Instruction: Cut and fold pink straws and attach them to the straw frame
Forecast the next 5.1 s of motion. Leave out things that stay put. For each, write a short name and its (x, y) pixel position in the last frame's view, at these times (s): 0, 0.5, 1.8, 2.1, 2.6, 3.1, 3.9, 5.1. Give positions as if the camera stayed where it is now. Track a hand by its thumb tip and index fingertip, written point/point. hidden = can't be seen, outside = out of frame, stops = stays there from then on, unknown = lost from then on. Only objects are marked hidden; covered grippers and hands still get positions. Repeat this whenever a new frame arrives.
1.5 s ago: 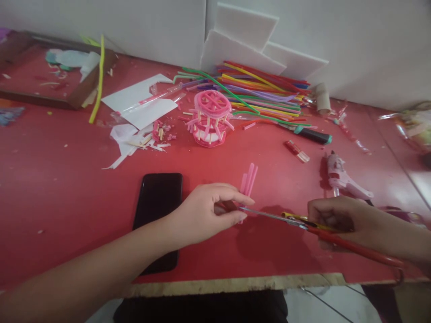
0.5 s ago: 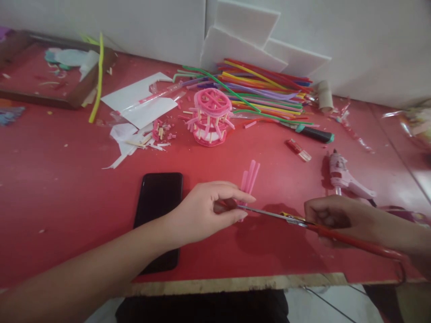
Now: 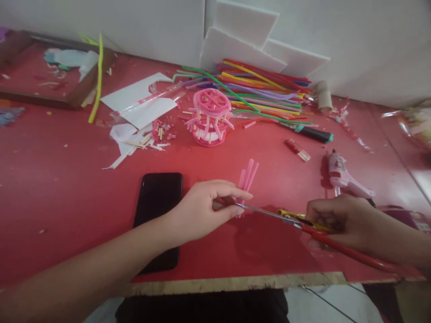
scissors with red and yellow handles: (296, 223) (292, 223) (275, 177) stops
bunch of pink straws: (246, 183) (244, 183) (233, 162) (232, 158) (234, 164) (238, 167) (230, 160) (237, 168)
tiny pink straw piece: hidden hidden hidden (242, 191) (247, 187) (252, 179) hidden (246, 182)
left hand: (246, 212)/(253, 201) (245, 211)/(250, 197) (239, 194)/(240, 174) (240, 191)/(239, 171) (237, 188)/(241, 178) (238, 181)/(244, 176) (226, 186)/(238, 171) (240, 183)/(243, 176)
right hand: (302, 236)/(326, 236) (296, 234)/(321, 236) (235, 199)/(231, 190) (240, 196)/(237, 188) (242, 196)/(244, 182) (248, 184)/(250, 175) (244, 196)/(237, 187) (250, 183)/(250, 173)

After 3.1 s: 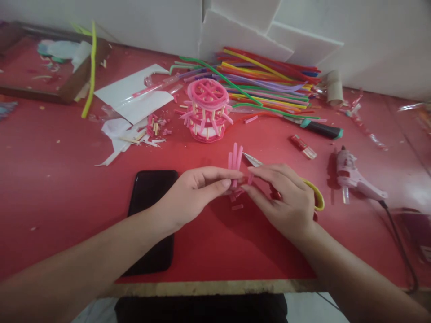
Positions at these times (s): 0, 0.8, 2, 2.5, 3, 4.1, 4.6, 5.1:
bunch of pink straws: (235, 165) (228, 157) (234, 167) (251, 183) (257, 189) (265, 185) (258, 193) (261, 185)
tiny pink straw piece: (251, 179) hidden (243, 183) stops
left hand: (235, 181)/(242, 175) (223, 185)/(236, 169) (237, 183)/(240, 176) (251, 220)/(251, 204) (251, 216)/(252, 203) (242, 198)/(245, 193) (250, 221)/(246, 213) (246, 201)/(241, 195)
right hand: (246, 184)/(248, 174) (242, 196)/(235, 187) (249, 182)/(249, 172) (253, 192)/(241, 204) (259, 189)/(253, 191) (256, 189)/(249, 184) (253, 200)/(247, 202) (247, 190)/(245, 199)

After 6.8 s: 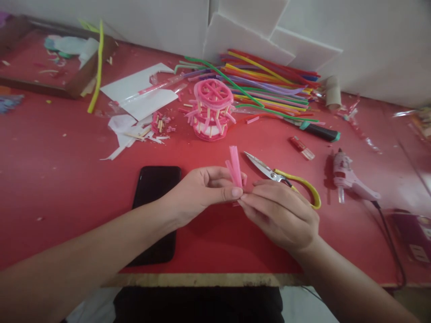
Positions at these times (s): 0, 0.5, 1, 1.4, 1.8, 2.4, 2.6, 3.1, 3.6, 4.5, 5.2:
bunch of pink straws: (235, 170) (226, 160) (221, 157) (222, 157) (236, 174) (239, 176) (235, 171) (237, 173) (237, 172) (243, 172) (256, 187)
tiny pink straw piece: (245, 180) (245, 180) (245, 180) (245, 182) (247, 196) (244, 194) hidden hidden hidden hidden hidden
left hand: (246, 194)/(244, 181) (241, 179)/(227, 174) (236, 172)/(218, 172) (235, 172)/(222, 172) (249, 196)/(233, 185) (249, 201)/(228, 186) (245, 192)/(222, 183) (247, 203)/(223, 190) (239, 193)/(230, 192) (247, 197)/(226, 187) (248, 203)/(225, 193)
right hand: (244, 200)/(239, 203) (250, 181)/(247, 174) (246, 179)/(248, 174) (246, 181)/(246, 180) (252, 188)/(250, 191) (248, 192)/(244, 192) (241, 199)/(242, 184) (241, 200)/(240, 194) (241, 195)/(236, 194) (244, 196)/(250, 190) (248, 202)/(244, 200)

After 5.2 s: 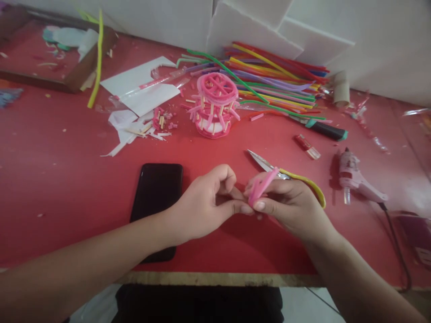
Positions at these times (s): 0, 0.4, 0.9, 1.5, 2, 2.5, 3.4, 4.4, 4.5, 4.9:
scissors with red and yellow handles: (280, 174) (280, 174) (280, 174) (280, 174) (282, 178) (286, 189) (295, 216) (294, 217) (292, 216) (287, 209)
bunch of pink straws: (261, 187) (263, 177) (260, 183) (254, 172) (246, 160) (245, 163) (251, 175) (250, 176) (249, 175) (246, 169)
left hand: (252, 203)/(228, 192) (253, 202)/(234, 193) (252, 204)/(238, 198) (249, 194)/(231, 186) (241, 182)/(250, 175) (242, 187)/(255, 172) (246, 199)/(260, 185) (245, 200)/(259, 185) (244, 200)/(257, 184) (243, 190)/(254, 177)
right hand: (252, 202)/(248, 200) (249, 187)/(253, 201) (250, 188)/(252, 201) (265, 177)/(266, 183) (305, 205)/(300, 193) unknown

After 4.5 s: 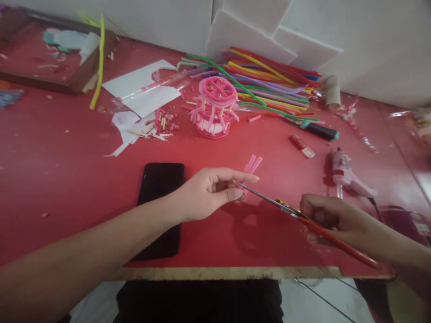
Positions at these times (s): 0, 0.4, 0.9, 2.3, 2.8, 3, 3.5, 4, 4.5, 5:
scissors with red and yellow handles: (290, 211) (284, 204) (281, 202) (283, 205) (283, 203) (289, 185) (288, 170) (291, 184) stops
bunch of pink straws: (249, 172) (245, 168) (241, 171) (242, 174) (235, 184) (235, 182) (234, 185) (233, 187) (232, 189) (234, 186)
short pink straw segment: hidden hidden hidden hidden (236, 159) (236, 159) (236, 159) (233, 157) (242, 141) (252, 135)
left hand: (244, 196)/(256, 181) (243, 187)/(253, 175) (239, 188)/(248, 176) (241, 192)/(252, 179) (242, 191)/(249, 176) (239, 187)/(243, 171) (236, 183)/(242, 183) (234, 186)/(238, 180) (232, 192)/(237, 190) (243, 193)/(239, 183)
right hand: (299, 237)/(317, 226) (290, 223)/(311, 219) (287, 223)/(310, 219) (282, 226)/(311, 226) (279, 223)/(311, 226) (284, 209)/(313, 213) (296, 186)/(300, 192) (237, 162)/(235, 161) (245, 149)/(243, 143) (248, 144)/(246, 141)

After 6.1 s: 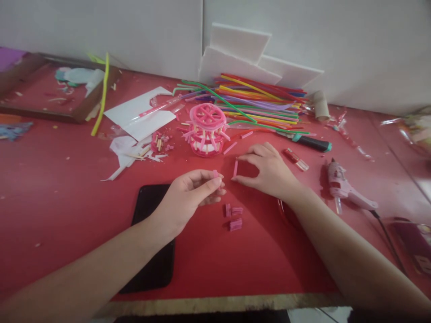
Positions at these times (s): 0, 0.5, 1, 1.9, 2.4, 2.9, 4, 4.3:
short pink straw segment: (215, 174) (220, 178) (220, 178) (218, 177) (219, 180) (219, 184) (214, 182) (217, 180)
short pink straw segment: (236, 169) (233, 165) (233, 167) (229, 167) (217, 170) (215, 170) (208, 166) (209, 166)
right hand: (233, 178)/(236, 161) (233, 176)/(232, 156) (232, 178)/(229, 158) (241, 167)/(240, 170) (223, 183)/(225, 188) (227, 193)/(224, 188) (232, 179)/(225, 178) (239, 152)/(234, 153)

